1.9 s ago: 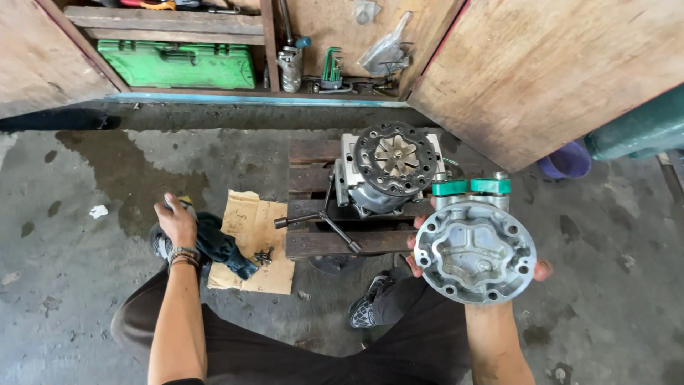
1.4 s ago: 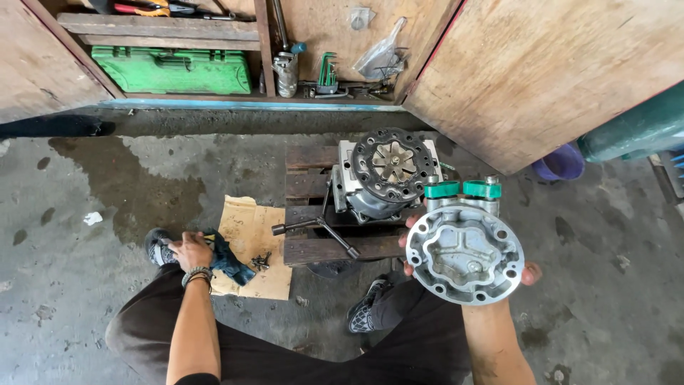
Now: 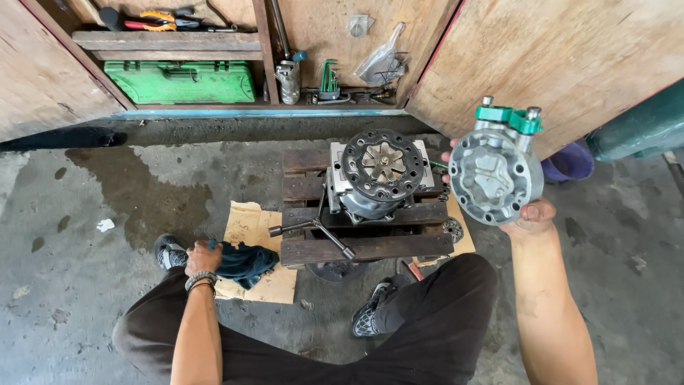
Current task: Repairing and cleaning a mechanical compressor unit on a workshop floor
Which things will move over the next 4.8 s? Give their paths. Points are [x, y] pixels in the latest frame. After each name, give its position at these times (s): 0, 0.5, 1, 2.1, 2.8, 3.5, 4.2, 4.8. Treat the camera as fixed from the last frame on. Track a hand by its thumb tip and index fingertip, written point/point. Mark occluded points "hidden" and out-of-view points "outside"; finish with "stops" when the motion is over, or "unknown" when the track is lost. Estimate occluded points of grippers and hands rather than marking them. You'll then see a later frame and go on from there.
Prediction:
silver compressor head cover with green port caps: [494, 175] [478, 142] [431, 130] [375, 171] [370, 173] [368, 176] [397, 123] [394, 131]
left hand: [220, 244]/[206, 246] [211, 231]/[199, 232] [215, 233]/[203, 233] [222, 236]/[205, 234] [223, 236]/[208, 234] stops
right hand: [517, 215]/[481, 137] [502, 171]/[456, 82] [454, 183]/[409, 109] [409, 214]/[349, 130] [405, 216]/[346, 139] [406, 218]/[344, 141] [442, 154]/[378, 98] [429, 171]/[367, 106]

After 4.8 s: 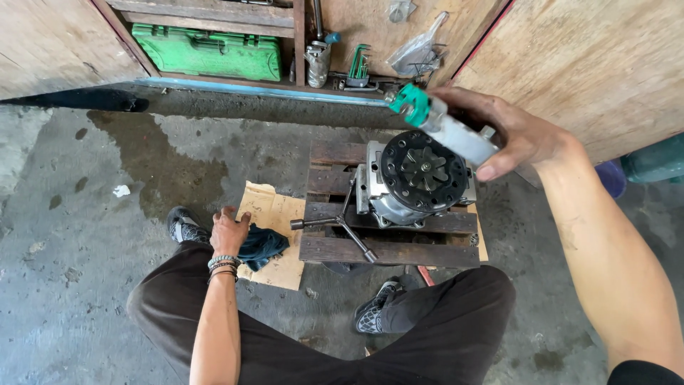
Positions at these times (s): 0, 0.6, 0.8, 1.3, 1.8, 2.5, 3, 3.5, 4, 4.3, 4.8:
silver compressor head cover with green port caps: [453, 130] [421, 172] [419, 172] [417, 173] [413, 174] [423, 175] [413, 170] [408, 172] [405, 173] stops
right hand: [488, 177]/[426, 99] [443, 221]/[396, 136] [446, 221]/[392, 136] [443, 222]/[388, 142] [442, 222]/[387, 140] [445, 222]/[401, 135] [435, 222]/[390, 132] [439, 222]/[384, 134] [436, 220]/[379, 137] [437, 222]/[380, 139] [435, 222]/[378, 143]

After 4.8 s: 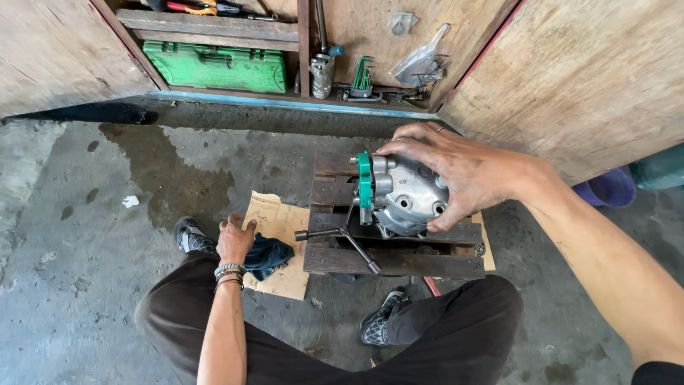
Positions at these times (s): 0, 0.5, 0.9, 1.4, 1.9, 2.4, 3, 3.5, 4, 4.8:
silver compressor head cover with green port caps: [410, 188] [423, 183] [419, 184] [419, 187] [434, 177] [427, 172] [419, 174] [415, 173] [426, 175] [435, 178]
dark blue rag: [266, 256] [266, 255] [265, 256] [286, 273] stops
left hand: [253, 223]/[241, 219] [253, 223]/[240, 219] [253, 222]/[240, 218] [396, 234]/[366, 147] [407, 210]/[404, 145] [402, 206]/[398, 143] [392, 209]/[385, 146] [390, 205]/[383, 145] [399, 210]/[395, 148] [405, 207]/[412, 144]
right hand: [440, 232]/[382, 154] [446, 233]/[398, 146] [442, 235]/[397, 147] [449, 239]/[393, 148] [448, 230]/[437, 132] [431, 220]/[432, 132] [427, 223]/[425, 135] [423, 223]/[421, 136] [429, 228]/[431, 139] [431, 229]/[442, 139]

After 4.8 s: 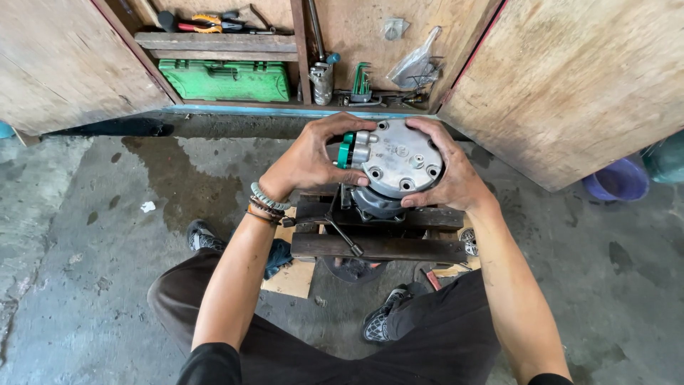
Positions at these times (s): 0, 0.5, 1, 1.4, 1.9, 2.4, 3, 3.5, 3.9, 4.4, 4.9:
silver compressor head cover with green port caps: [398, 159] [394, 157] [396, 139] [397, 129] [401, 131] [400, 130] [399, 129] [394, 112] [389, 118] [397, 128] [402, 135]
left hand: [369, 186]/[373, 129] [366, 188]/[368, 131] [369, 147]/[364, 121] [370, 133]/[365, 117] [372, 130]/[373, 116] [373, 131]/[373, 114] [373, 129]/[374, 113] [363, 107]/[369, 115] [362, 115]/[361, 111] [375, 131]/[365, 118] [381, 143]/[366, 123]
right hand: [397, 208]/[405, 125] [398, 207]/[398, 124] [422, 161]/[394, 121] [424, 144]/[400, 117] [426, 147]/[407, 121] [425, 145]/[407, 120] [423, 144]/[407, 118] [427, 110]/[418, 114] [426, 119]/[412, 112] [428, 135]/[401, 109] [433, 146]/[403, 113]

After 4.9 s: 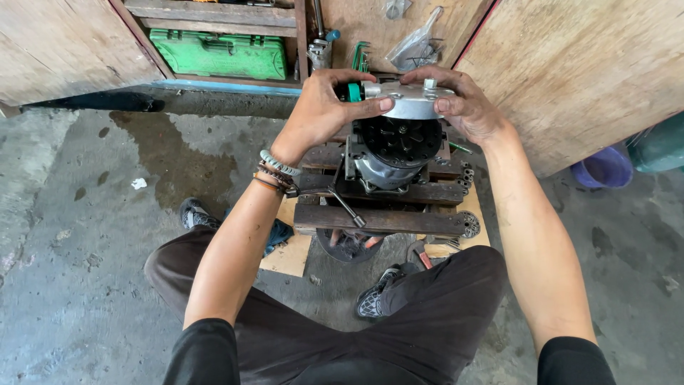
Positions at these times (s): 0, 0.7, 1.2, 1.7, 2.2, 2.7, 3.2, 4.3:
silver compressor head cover with green port caps: [407, 101] [411, 108] [407, 120] [398, 120] [394, 121] [395, 125] [394, 122] [396, 128]
left hand: [388, 106]/[371, 89] [388, 127]/[374, 89] [384, 149]/[375, 96] [375, 150]/[367, 97] [371, 150]/[365, 98] [370, 152]/[366, 101] [366, 150]/[367, 98] [377, 174]/[343, 89]
right hand: [439, 112]/[408, 81] [439, 134]/[407, 86] [413, 142]/[401, 92] [402, 142]/[390, 90] [397, 145]/[388, 89] [400, 173]/[388, 92] [399, 172]/[391, 91] [402, 176]/[393, 89]

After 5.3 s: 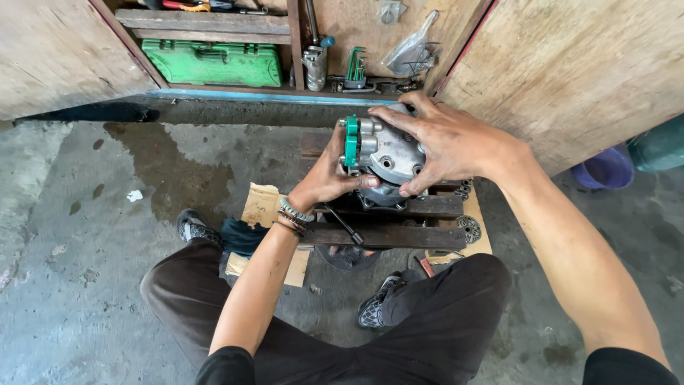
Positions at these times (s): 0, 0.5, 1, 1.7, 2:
silver compressor head cover with green port caps: [395, 148] [390, 156] [387, 157] [422, 131] [460, 128]
left hand: [377, 190]/[362, 127] [377, 189]/[363, 128] [377, 193]/[364, 128] [372, 191]/[356, 106] [397, 168]/[368, 94]
right hand: [402, 200]/[375, 104] [418, 201]/[363, 117] [414, 209]/[364, 117] [434, 182]/[396, 86] [478, 179]/[430, 93]

